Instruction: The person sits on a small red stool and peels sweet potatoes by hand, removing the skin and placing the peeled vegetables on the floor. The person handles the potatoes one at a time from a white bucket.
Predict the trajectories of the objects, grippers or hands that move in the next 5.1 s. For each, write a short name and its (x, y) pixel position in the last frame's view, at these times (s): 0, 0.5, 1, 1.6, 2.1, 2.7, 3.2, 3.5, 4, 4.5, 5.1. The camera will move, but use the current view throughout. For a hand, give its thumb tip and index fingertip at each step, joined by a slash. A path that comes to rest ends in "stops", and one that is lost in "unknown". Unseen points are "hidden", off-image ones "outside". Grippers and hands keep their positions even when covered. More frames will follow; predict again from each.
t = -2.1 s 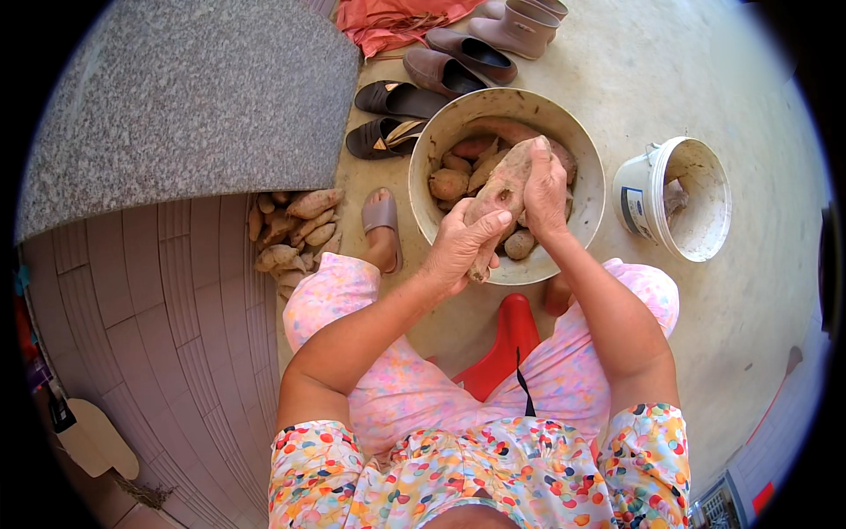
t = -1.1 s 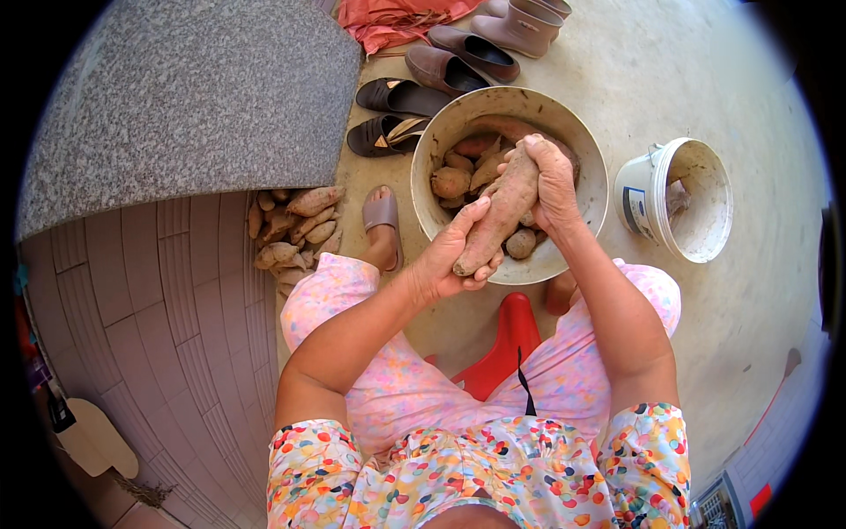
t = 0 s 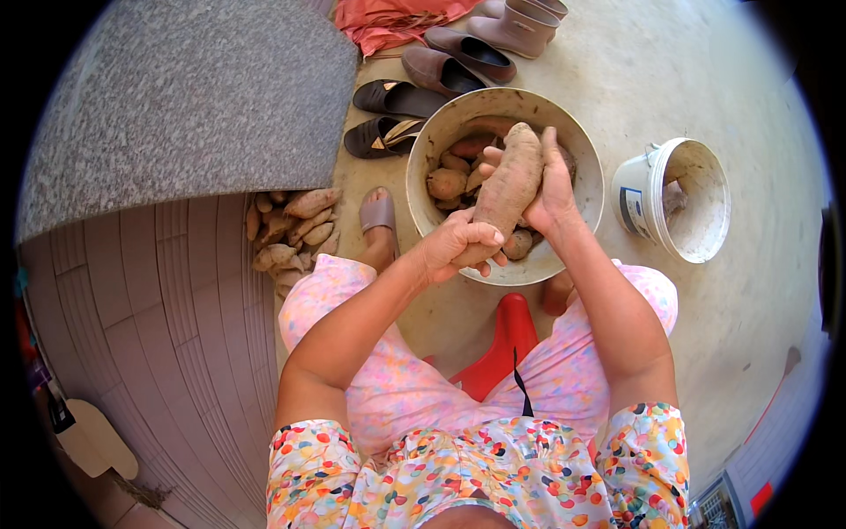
long thick sweet potato: (506, 193) (512, 191) (444, 160) (281, 289) (286, 288) (281, 274) (273, 255) stops
round stubby sweet potato: (447, 184) (447, 184) (447, 184) (447, 184) (447, 184) (447, 184) (445, 183) (444, 183) (479, 212) (502, 183) (506, 182)
left hand: (502, 229)/(511, 227) (499, 205)/(516, 232) (481, 190)/(467, 204) (291, 292)/(299, 299) (290, 280)/(291, 282) (267, 205)/(273, 202) (457, 190)/(455, 182) (451, 203)/(450, 191) (464, 184)/(482, 191) (519, 193)/(502, 175) (513, 218)/(495, 162)
right hand: (537, 132)/(506, 139) (549, 134)/(514, 143) (528, 142)/(555, 116) (515, 144)/(531, 133) (525, 153)/(538, 143) (520, 139)/(540, 132) (537, 141)/(541, 137) (537, 143)/(541, 138) (533, 134)/(512, 151) (520, 146)/(504, 157) (513, 159)/(507, 163)

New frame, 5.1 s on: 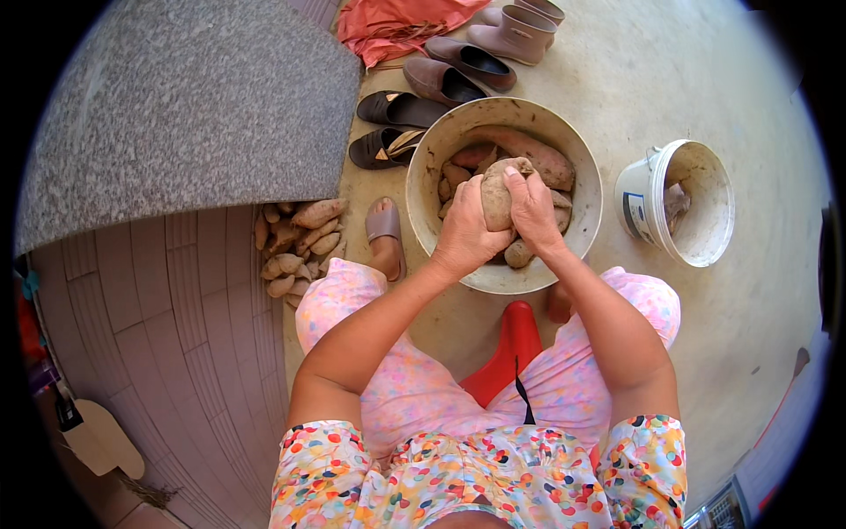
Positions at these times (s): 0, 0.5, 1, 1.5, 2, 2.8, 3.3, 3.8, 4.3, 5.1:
round stubby sweet potato: (502, 192) (497, 194) (494, 187) (485, 189) (482, 195) (492, 195) (491, 211) (495, 213) (500, 195) (486, 189)
left hand: (510, 227)/(491, 173) (507, 234)/(492, 187) (504, 226)/(485, 178) (500, 226)/(484, 179) (491, 227)/(487, 191) (495, 198)/(494, 201) (478, 175)/(489, 207) (488, 192)/(486, 203) (505, 192)/(494, 179) (490, 189)/(487, 177)
right hand: (509, 169)/(504, 173) (512, 173)/(510, 184) (483, 183)/(497, 165) (514, 169)/(505, 173) (502, 174)/(505, 188) (520, 157)/(507, 171) (519, 167)/(514, 183) (517, 171)/(515, 185) (529, 161)/(514, 180) (509, 167)/(508, 154)

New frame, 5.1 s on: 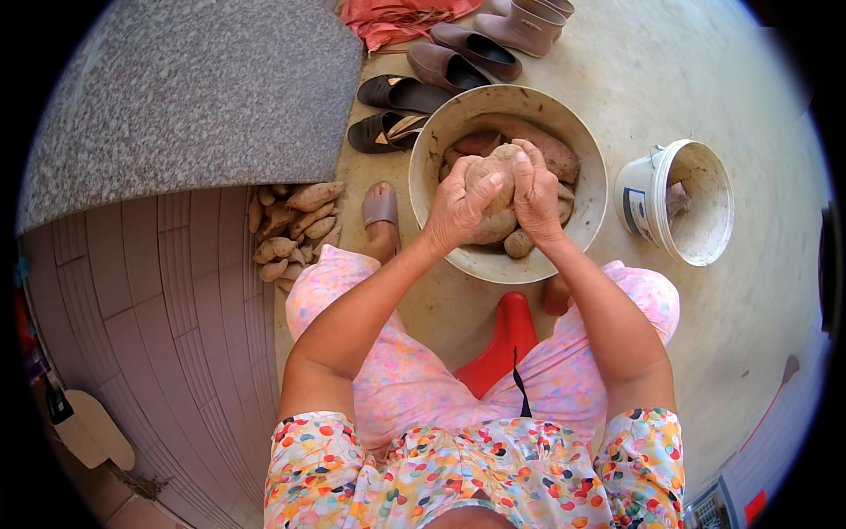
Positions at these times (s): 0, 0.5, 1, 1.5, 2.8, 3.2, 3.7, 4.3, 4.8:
round stubby sweet potato: (493, 176) (489, 178) (488, 180) (495, 178) (508, 174) (502, 179) (523, 175) (436, 146) (318, 277)
left hand: (498, 176)/(494, 164) (499, 187)/(485, 164) (465, 159)/(494, 177) (470, 162)/(492, 195) (499, 174)/(496, 164) (482, 156)/(495, 176) (517, 166)/(517, 160) (410, 118)/(439, 131) (301, 271)/(314, 271)
right hand: (518, 155)/(515, 143) (511, 149)/(508, 141) (524, 146)/(515, 146) (485, 174)/(514, 142) (543, 144)/(505, 151) (534, 144)/(502, 154) (554, 145)/(526, 151) (530, 135)/(546, 113) (513, 141)/(524, 131)

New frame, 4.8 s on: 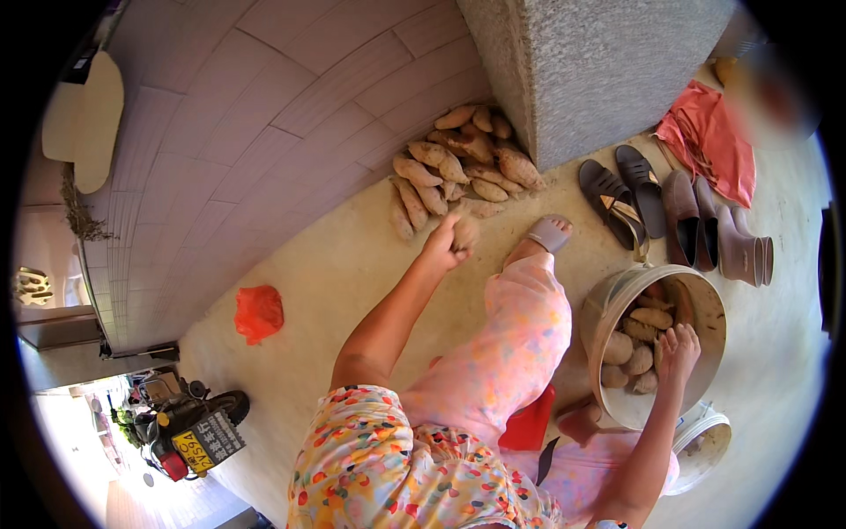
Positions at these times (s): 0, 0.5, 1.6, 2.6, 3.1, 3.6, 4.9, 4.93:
round stubby sweet potato: (464, 231) (422, 242) hidden hidden hidden hidden hidden hidden
large pear-shaped sweet potato: (616, 348) (616, 348) (611, 342) (667, 368) (669, 356) (670, 352) (656, 362) (657, 364)
left hand: (457, 211)/(465, 223) (429, 233)/(434, 237) (599, 345)/(608, 336) (670, 385)/(659, 380) (666, 385)/(674, 340) (662, 380)/(671, 338) (677, 339)/(657, 342) (678, 349)/(659, 348)
right hand: (683, 325)/(688, 322) (676, 331)/(677, 328) (694, 344)/(694, 337) (707, 341)/(690, 333) (703, 350)/(690, 336) (697, 349)/(689, 345) (694, 359)/(685, 348) (695, 359)/(686, 348)

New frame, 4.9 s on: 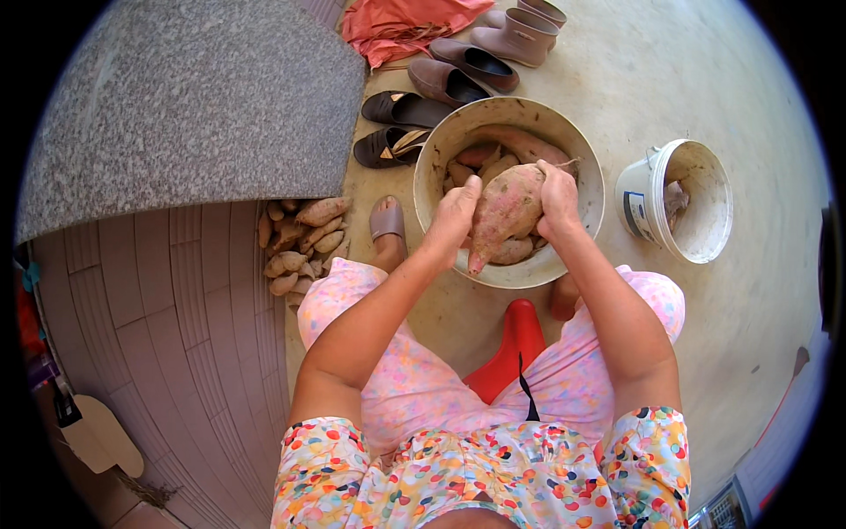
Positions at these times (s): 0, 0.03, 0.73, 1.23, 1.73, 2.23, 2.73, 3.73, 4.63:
large pear-shaped sweet potato: (508, 209) (509, 209) (499, 205) (504, 208) (503, 203) (492, 201) (520, 191) (301, 276) (313, 317)
left hand: (481, 179)/(488, 197) (489, 184)/(493, 199) (491, 194)/(496, 207) (478, 185)/(509, 216) (470, 200)/(504, 209) (446, 182)/(508, 214) (515, 193)/(521, 213) (286, 282)/(303, 277) (307, 303)/(307, 300)
right hand: (541, 159)/(524, 164) (541, 158)/(523, 163) (527, 161)/(515, 175) (530, 154)/(517, 163) (538, 148)/(522, 156) (529, 144)/(506, 155) (563, 142)/(538, 147) (532, 141)/(537, 141) (508, 161)/(509, 155)

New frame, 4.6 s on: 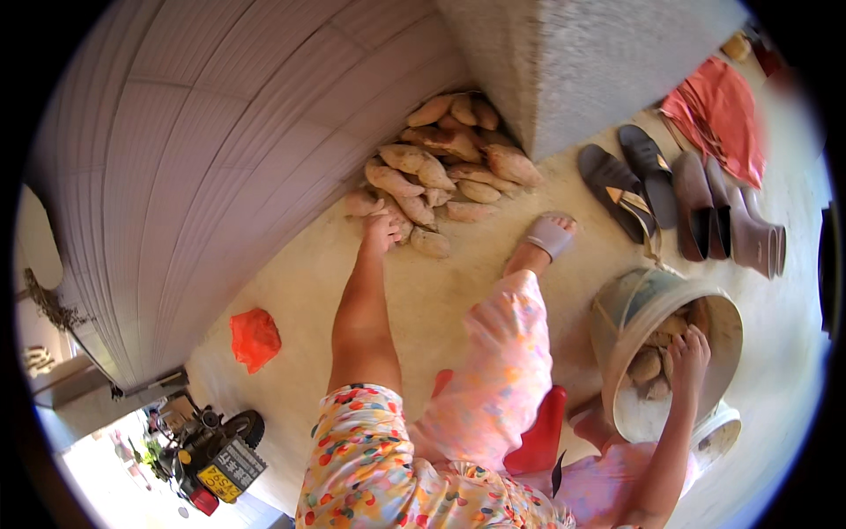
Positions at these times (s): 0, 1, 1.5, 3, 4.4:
large pear-shaped sweet potato: (375, 227) (457, 233) stops
small slender sweet potato with root tail: hidden (658, 306) (673, 346) (691, 371) (672, 376)
left hand: (386, 213)/(385, 208) (640, 319)/(638, 298) (671, 342)/(656, 358) (670, 397)/(676, 380) (656, 400)/(658, 380)
right hand: (688, 331)/(688, 321) (727, 386)/(726, 378) (719, 374)/(714, 365) (713, 382)/(697, 363) (700, 366)/(687, 362)

